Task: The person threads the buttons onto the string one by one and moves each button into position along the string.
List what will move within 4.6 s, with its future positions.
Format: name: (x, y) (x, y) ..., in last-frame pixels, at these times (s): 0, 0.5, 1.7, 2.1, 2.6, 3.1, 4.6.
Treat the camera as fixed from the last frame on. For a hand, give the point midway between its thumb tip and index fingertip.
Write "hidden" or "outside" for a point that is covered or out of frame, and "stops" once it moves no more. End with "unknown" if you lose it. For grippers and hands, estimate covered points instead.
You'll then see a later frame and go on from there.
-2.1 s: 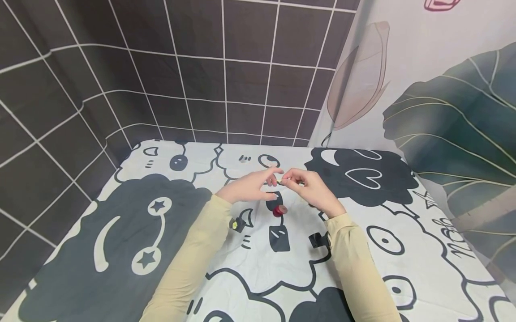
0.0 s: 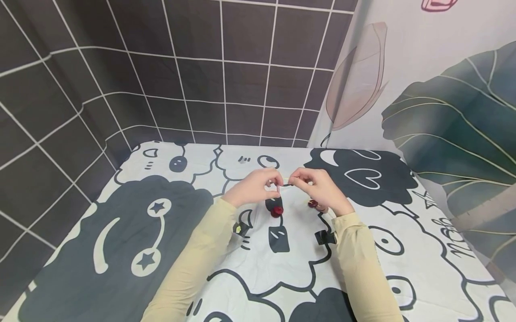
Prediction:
brown button: (278, 187) (278, 184) (281, 183) (283, 183) (284, 184) (284, 185) (297, 190)
left hand: (284, 191) (282, 185) (288, 183) (289, 183) (288, 189) (286, 188) (272, 176)
right hand: (293, 183) (292, 188) (291, 190) (289, 188) (289, 186) (290, 187) (301, 191)

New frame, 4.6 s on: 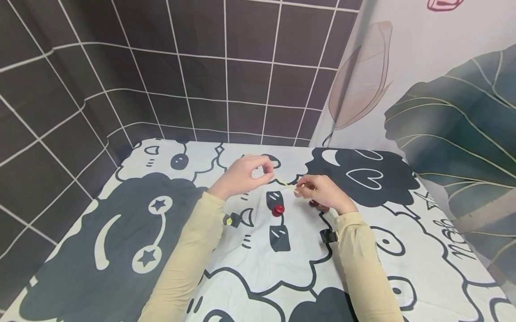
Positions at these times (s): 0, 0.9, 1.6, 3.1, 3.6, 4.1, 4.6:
brown button: (299, 190) (313, 202) (313, 206) stops
left hand: (274, 175) (268, 169) (270, 172) (286, 195) (287, 214) (286, 214) (286, 209)
right hand: (303, 190) (316, 198) (313, 191) (289, 183) (290, 188) stops

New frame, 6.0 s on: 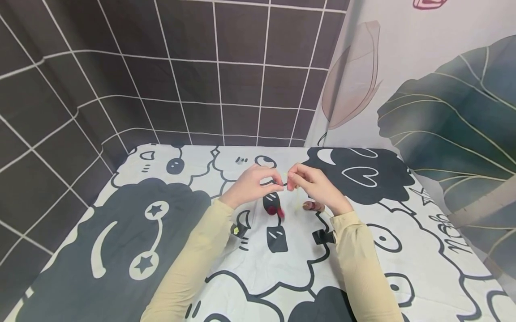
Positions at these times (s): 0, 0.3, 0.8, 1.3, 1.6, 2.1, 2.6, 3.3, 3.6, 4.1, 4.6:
thin yellow string with needle: (293, 196) (295, 202) (296, 205) (298, 205) (298, 206) (284, 186) (284, 185) (299, 204) (299, 204) (299, 205) (293, 204)
bright red button: (281, 214) (259, 228) (261, 230) (269, 212) (271, 191) (271, 185) (274, 184) (275, 183) (278, 184) (282, 186) (282, 182)
left hand: (285, 189) (281, 206) (261, 235) (270, 219) (280, 197) (279, 190) (282, 190) (284, 187) (282, 185) stops
right hand: (292, 179) (292, 181) (292, 182) (292, 185) (294, 183) (290, 189) (287, 191) (285, 191) (286, 187) (288, 187) (287, 183)

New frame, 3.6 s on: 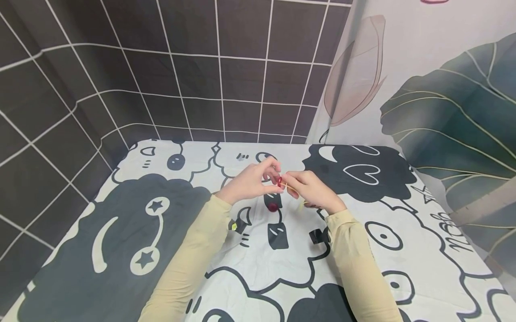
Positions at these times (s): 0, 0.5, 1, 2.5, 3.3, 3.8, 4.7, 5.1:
thin yellow string with needle: (301, 202) (301, 202) (294, 202) (279, 181) (279, 181) (283, 182) (272, 178) (272, 178)
bright red button: (280, 182) (284, 183) (284, 180) (298, 191) (307, 201) (304, 204) stops
left hand: (284, 183) (285, 185) (282, 183) (260, 172) (261, 173) (264, 175) (271, 176) (274, 181)
right hand: (288, 185) (290, 184) (289, 180) (304, 191) (310, 199) (311, 192) (275, 180) (278, 181)

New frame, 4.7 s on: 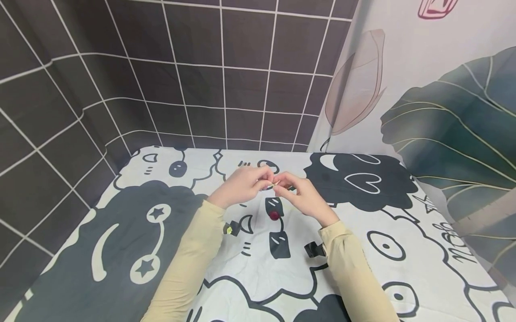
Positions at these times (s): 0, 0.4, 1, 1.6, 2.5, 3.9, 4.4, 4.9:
thin yellow string with needle: (274, 185) (274, 185) (276, 187) (280, 188) (281, 190) (285, 189) stops
dark red button: (274, 216) (274, 216) (274, 216) (274, 215) (277, 211) (278, 189) stops
left hand: (273, 183) (276, 188) (278, 206) (277, 219) (281, 218) (284, 192) stops
right hand: (277, 187) (280, 188) (283, 187) (284, 190) (286, 194) stops

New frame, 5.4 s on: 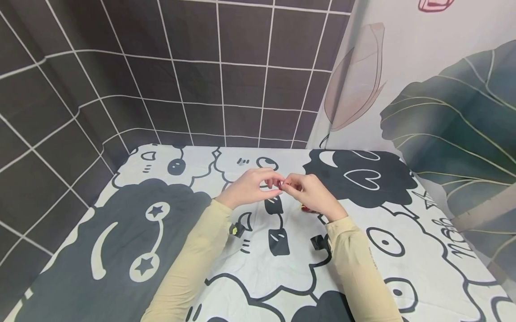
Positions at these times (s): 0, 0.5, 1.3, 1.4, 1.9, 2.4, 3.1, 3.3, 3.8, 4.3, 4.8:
left hand: (286, 188) (286, 186) (281, 183) (281, 182) (280, 183) (280, 182) (277, 183) (276, 184) (285, 181) stops
right hand: (286, 190) (285, 187) (290, 180) stops

